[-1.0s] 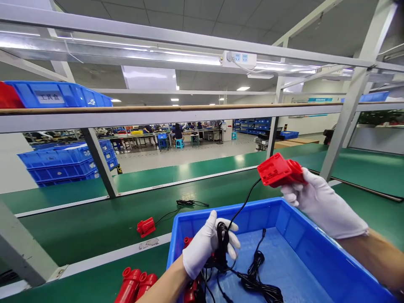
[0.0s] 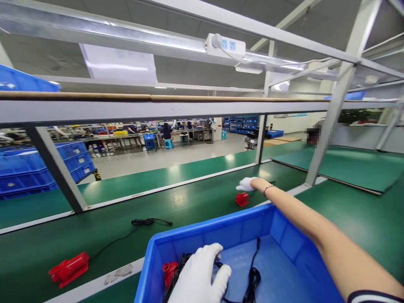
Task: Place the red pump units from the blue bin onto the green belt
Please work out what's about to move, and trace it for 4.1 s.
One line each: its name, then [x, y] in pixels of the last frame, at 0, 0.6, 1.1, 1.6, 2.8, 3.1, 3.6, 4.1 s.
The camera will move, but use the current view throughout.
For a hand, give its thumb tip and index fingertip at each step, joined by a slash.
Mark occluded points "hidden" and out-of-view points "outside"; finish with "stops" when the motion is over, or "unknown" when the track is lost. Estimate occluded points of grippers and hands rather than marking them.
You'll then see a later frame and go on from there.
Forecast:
left hand: [223, 268]/[220, 248] [231, 279]/[230, 263] [256, 295]/[247, 262] unknown
right hand: [238, 191]/[242, 189] outside [334, 288]/outside [255, 250]/[260, 280] outside [325, 261]/[290, 249] [286, 230]/[286, 243] [336, 195]/[294, 194]

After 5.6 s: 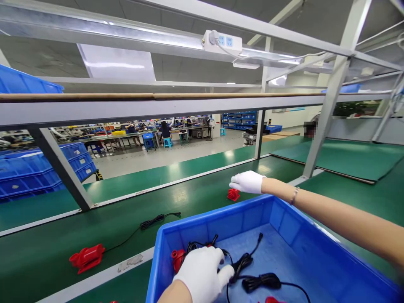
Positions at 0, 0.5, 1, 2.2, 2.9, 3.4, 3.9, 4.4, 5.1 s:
red pump with black cord: [271, 300] outside [242, 226] [248, 254] [248, 240] [248, 233] [264, 164] [252, 182] [206, 253]
left hand: [230, 267]/[223, 268] [234, 271]/[227, 271] [226, 223]/[244, 221] outside/[233, 229] [227, 239]/[245, 269] [231, 239]/[241, 280] [215, 232]/[218, 222] [194, 217]/[196, 211] [170, 218]/[175, 209]
right hand: [232, 190]/[236, 189] outside [244, 251]/[237, 221] [273, 286]/[274, 291] [270, 236]/[263, 260] [269, 222]/[253, 247] [285, 155]/[267, 170] unknown

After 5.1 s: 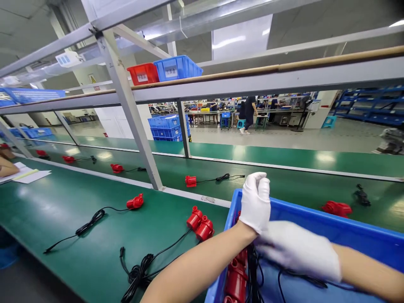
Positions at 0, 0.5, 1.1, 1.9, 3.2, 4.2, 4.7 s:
red pump with black cord: [238, 269] [245, 288] outside [386, 275] outside outside outside
left hand: [262, 180]/[265, 176] [261, 180]/[266, 178] [316, 165]/[401, 212] [321, 207]/[390, 255] [323, 245]/[328, 249] [279, 193]/[308, 213] [310, 220]/[313, 243]

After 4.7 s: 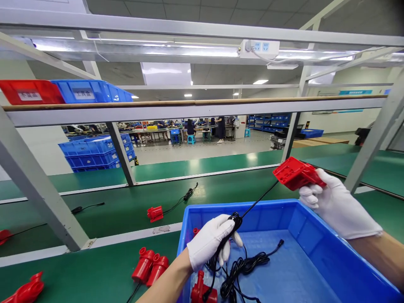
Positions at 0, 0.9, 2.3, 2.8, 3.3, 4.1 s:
red pump with black cord: [297, 174] hidden [214, 202] stops
red pump with black cord: hidden hidden [227, 257] [241, 229] [267, 226] [288, 194]
left hand: [234, 219]/[242, 236] [223, 213]/[222, 209] [221, 205]/[249, 227] [226, 202]/[246, 216] [264, 245]/[246, 212] [254, 226]/[257, 240]

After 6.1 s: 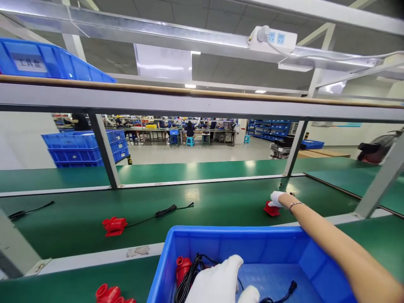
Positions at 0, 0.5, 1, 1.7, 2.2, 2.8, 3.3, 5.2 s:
red pump with black cord: [272, 209] [253, 274] stops
red pump with black cord: outside outside outside [218, 269] [246, 296] outside [303, 275] [272, 220]
left hand: [253, 289]/[243, 265] [197, 227]/[202, 216] [191, 225]/[197, 219] [197, 234]/[245, 268] [228, 289]/[257, 283] outside/[248, 296] [244, 269]/[252, 264] [206, 228]/[209, 219]
right hand: [268, 202]/[271, 201] [204, 280]/[207, 277] outside [277, 289]/[272, 299] outside outside unknown

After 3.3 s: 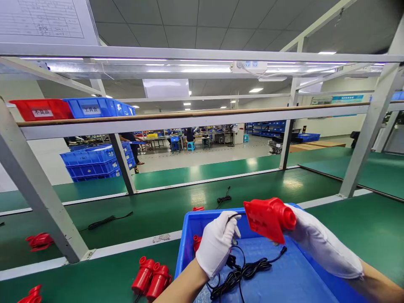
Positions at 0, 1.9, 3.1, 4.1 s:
red pump with black cord: [269, 219] [251, 192] stops
red pump with black cord: [225, 254] [225, 254] [233, 222] [243, 232]
left hand: [235, 218]/[241, 218] [212, 201]/[214, 198] [211, 203]/[238, 222] [235, 228]/[234, 216]

